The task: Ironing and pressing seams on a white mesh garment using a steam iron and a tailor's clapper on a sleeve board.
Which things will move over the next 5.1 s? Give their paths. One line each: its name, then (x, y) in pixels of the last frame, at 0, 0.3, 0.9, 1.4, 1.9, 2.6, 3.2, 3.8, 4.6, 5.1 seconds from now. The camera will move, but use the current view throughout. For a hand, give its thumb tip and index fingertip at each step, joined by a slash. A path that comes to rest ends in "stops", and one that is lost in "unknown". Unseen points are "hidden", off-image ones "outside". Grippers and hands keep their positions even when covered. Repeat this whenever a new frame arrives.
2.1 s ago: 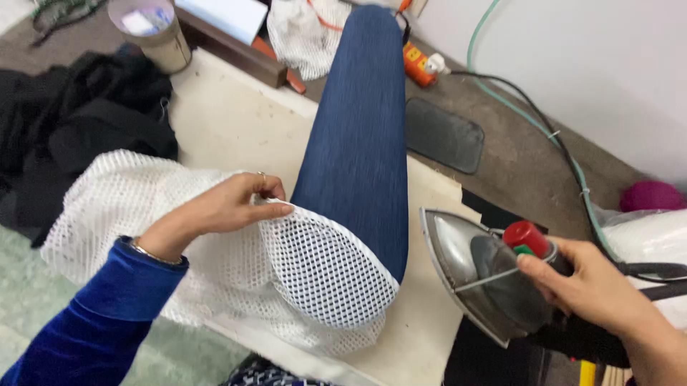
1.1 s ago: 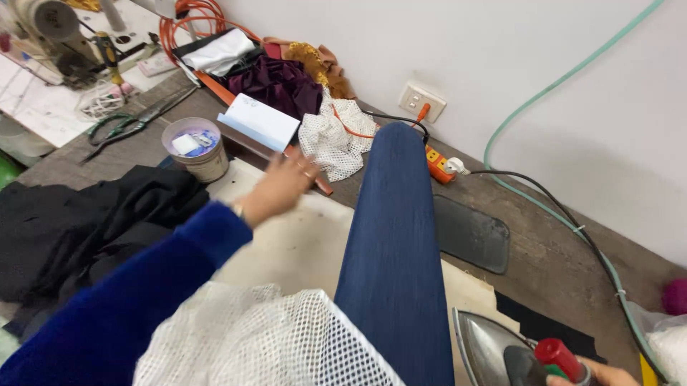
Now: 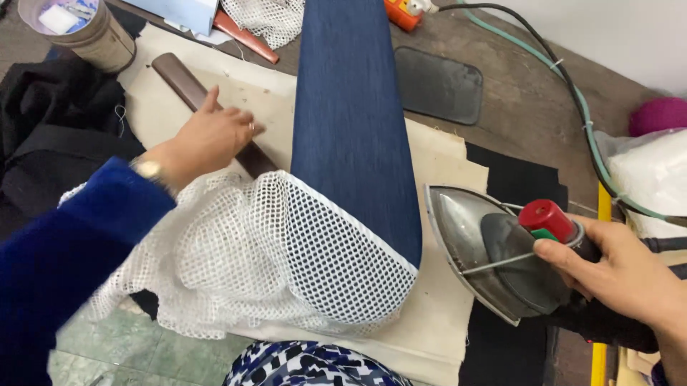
steam iron: (510, 257) (486, 268) (484, 279) (427, 254) (319, 192) (411, 253) (372, 224) (516, 294) (474, 217) (483, 221)
white mesh garment: (236, 252) (219, 243) (212, 254) (211, 252) (242, 259) stops
wooden tailor's clapper: (215, 118) (216, 124) (216, 124) (216, 124) (216, 124) (219, 122) (167, 89) (436, 315) (406, 250) (197, 82)
left hand: (235, 147)/(264, 133) (358, 276)/(364, 223) (333, 246)/(339, 202) (305, 237)/(303, 186) (188, 126)/(224, 99) (211, 124)/(231, 111) (171, 102)/(144, 64) (358, 253)/(385, 208) (362, 242)/(391, 170) (240, 109)/(200, 68)
right hand: (537, 245)/(563, 268) (502, 264)/(503, 261) (499, 284)/(507, 278) (432, 260)/(449, 239) (257, 156)/(317, 144) (412, 256)/(436, 238) (344, 202)/(393, 203) (516, 267)/(524, 287) (490, 183)/(493, 187) (499, 243)/(487, 241)

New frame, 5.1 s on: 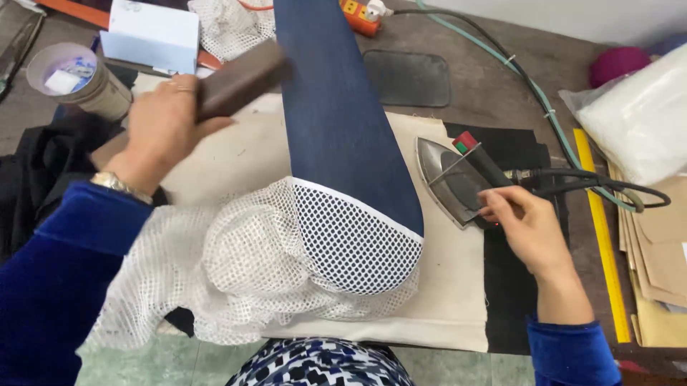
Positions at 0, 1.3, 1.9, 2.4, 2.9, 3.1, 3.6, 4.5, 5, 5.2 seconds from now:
steam iron: (467, 182) (467, 182) (467, 182) (467, 182) (467, 182) (467, 182) (467, 182) (522, 211) (426, 234) (398, 196)
white mesh garment: (252, 263) (266, 261) (278, 261) (270, 256) (243, 252) (261, 229) (278, 233) (285, 231) (271, 229) (268, 222)
wooden tailor's clapper: (199, 104) (166, 130) stops
left hand: (236, 127)/(196, 97) (344, 193)/(339, 188) (266, 201)/(268, 204) (286, 165)/(256, 180) (239, 145)/(225, 166) (293, 101)/(282, 100) (327, 133)/(314, 122) (328, 124)/(318, 124) (327, 124)/(320, 116) (318, 112)/(314, 99)
right hand: (488, 195)/(478, 196) (358, 204)/(350, 189) (434, 239)/(433, 241) (439, 258)/(432, 263) (418, 315)/(423, 322) (427, 281)/(423, 283) (460, 237)/(457, 230) (529, 180)/(554, 231) (428, 217)/(439, 230) (391, 171)/(417, 189)

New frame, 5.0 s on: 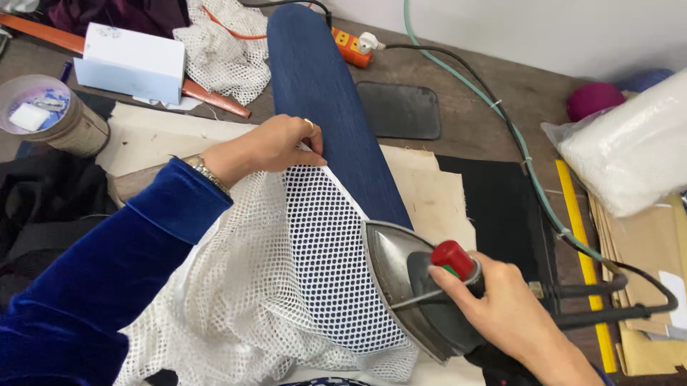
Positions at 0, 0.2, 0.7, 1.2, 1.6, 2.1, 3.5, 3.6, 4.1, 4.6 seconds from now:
steam iron: (432, 289) (403, 252) (358, 191) (441, 304) (386, 223) (368, 199) (461, 215) (460, 206) (463, 215) (428, 161)
wooden tailor's clapper: (145, 180) (145, 180) (145, 180) (145, 180) (145, 180) (201, 165) (379, 204) (383, 207) (253, 113) (169, 156)
left hand: (322, 163)/(314, 154) (313, 150)/(308, 137) (251, 87)/(244, 90) (311, 152)/(294, 139) (217, 134)/(206, 117) (213, 177)/(195, 153) (352, 216)/(382, 173) (352, 231)/(390, 174) (274, 142)/(244, 103) (199, 167)/(162, 151)
right hand: (433, 271)/(443, 283) (396, 226)/(421, 241) (328, 144)/(377, 160) (444, 291)/(459, 303) (371, 182)/(403, 201) (339, 155)/(389, 167) (459, 190)/(473, 212) (459, 181)/(472, 204) (463, 183)/(471, 201) (420, 129)/(435, 146)

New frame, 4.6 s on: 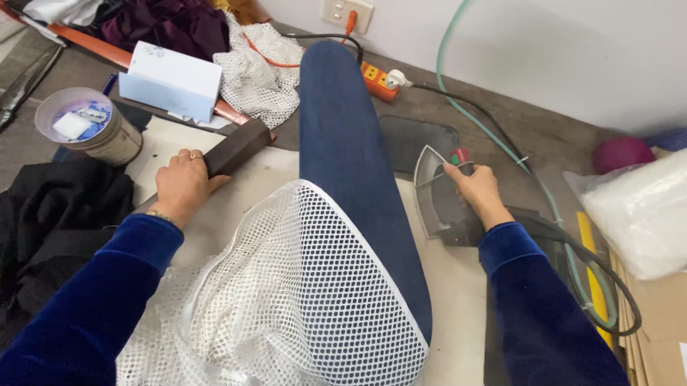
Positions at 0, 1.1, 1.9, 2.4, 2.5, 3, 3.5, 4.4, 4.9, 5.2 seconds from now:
white mesh garment: (274, 306) (291, 329) (256, 301) (253, 272) (261, 280) (263, 300) (268, 307) (276, 279) (294, 280) (313, 284)
wooden tailor's clapper: (204, 169) (244, 187) stops
blue sleeve board: (349, 204) (349, 204) (349, 204) (349, 204) (349, 204) (349, 204) (349, 204) (349, 204) (374, 206) (387, 216)
left hand: (228, 180)/(197, 163) (376, 273)/(375, 262) (191, 231)/(211, 213) (291, 97)/(291, 88) (314, 121)/(312, 111) (336, 231)/(340, 205) (307, 211)/(306, 207) (357, 139)/(348, 127) (356, 147)/(324, 94) (355, 148)/(326, 148)
right hand: (444, 166)/(457, 184) (474, 299)/(467, 304) (504, 343)/(501, 352) (435, 351)/(429, 360) (426, 347)/(422, 358) (428, 347)/(423, 362) (433, 343)/(429, 354) (434, 375)/(428, 377) (406, 331)/(406, 324) (446, 326)/(445, 319)

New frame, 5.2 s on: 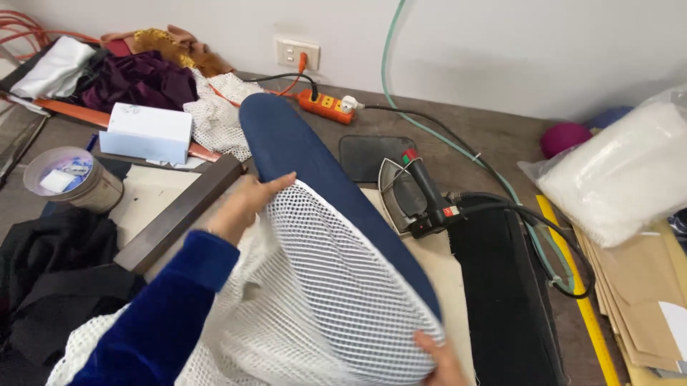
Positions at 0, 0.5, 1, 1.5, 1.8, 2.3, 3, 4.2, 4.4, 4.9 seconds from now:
white mesh garment: (284, 311) (273, 361) (272, 377) (271, 379) (266, 370) (317, 328) (326, 316) (332, 316) (334, 316) (321, 312)
blue sleeve board: (333, 231) (326, 262) (325, 261) (343, 258) (327, 250) stops
left hand: (295, 174)/(277, 179) (284, 280)/(264, 300) (262, 286)/(258, 298) outside (218, 309)/(202, 296) (238, 223)/(233, 220) (227, 207)/(230, 205) (284, 211)/(274, 210) (285, 213)/(274, 211) (278, 223)/(257, 226)
right hand: (415, 332)/(417, 325) (480, 316)/(470, 316) (494, 343)/(479, 343) (494, 317)/(476, 307) (492, 356)/(495, 383) (594, 350)/(594, 361) (534, 351)/(530, 345) (442, 335)/(443, 291) (406, 325)/(414, 277) (404, 292)/(398, 249)

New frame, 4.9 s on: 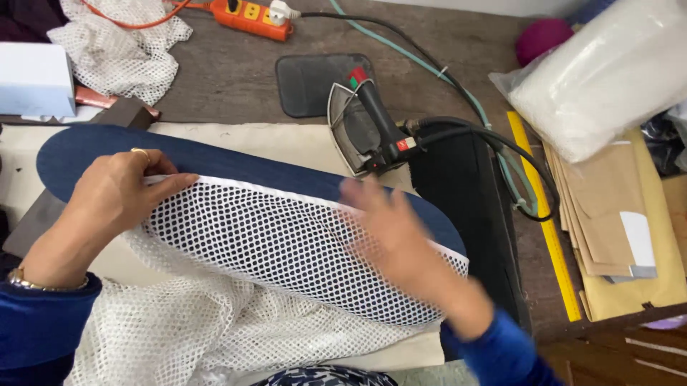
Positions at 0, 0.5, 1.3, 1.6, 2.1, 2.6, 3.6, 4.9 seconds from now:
steam iron: (367, 127) (367, 128) (493, 252) (439, 267) (332, 215) (255, 195) (392, 234) (507, 291)
white mesh garment: (247, 284) (265, 274) (249, 292) (234, 293) (191, 298) (224, 304) (213, 305) (233, 289)
wooden tailor's clapper: (48, 209) (48, 209) (48, 209) (48, 209) (48, 209) (48, 209) (48, 209) (20, 98)
left hand: (197, 179)/(174, 185) (209, 180)/(180, 192) (193, 182)/(180, 185) (188, 182)/(179, 184) (165, 178)/(152, 173) (127, 179)/(108, 188) (173, 188)/(144, 187) (49, 150)/outside
right hand: (353, 243)/(342, 196) (359, 108)/(366, 115) (516, 227)/(514, 223) (445, 250)/(483, 268) (312, 194)/(370, 201) (195, 172)/(275, 155) (386, 204)/(437, 213) (518, 238)/(567, 285)

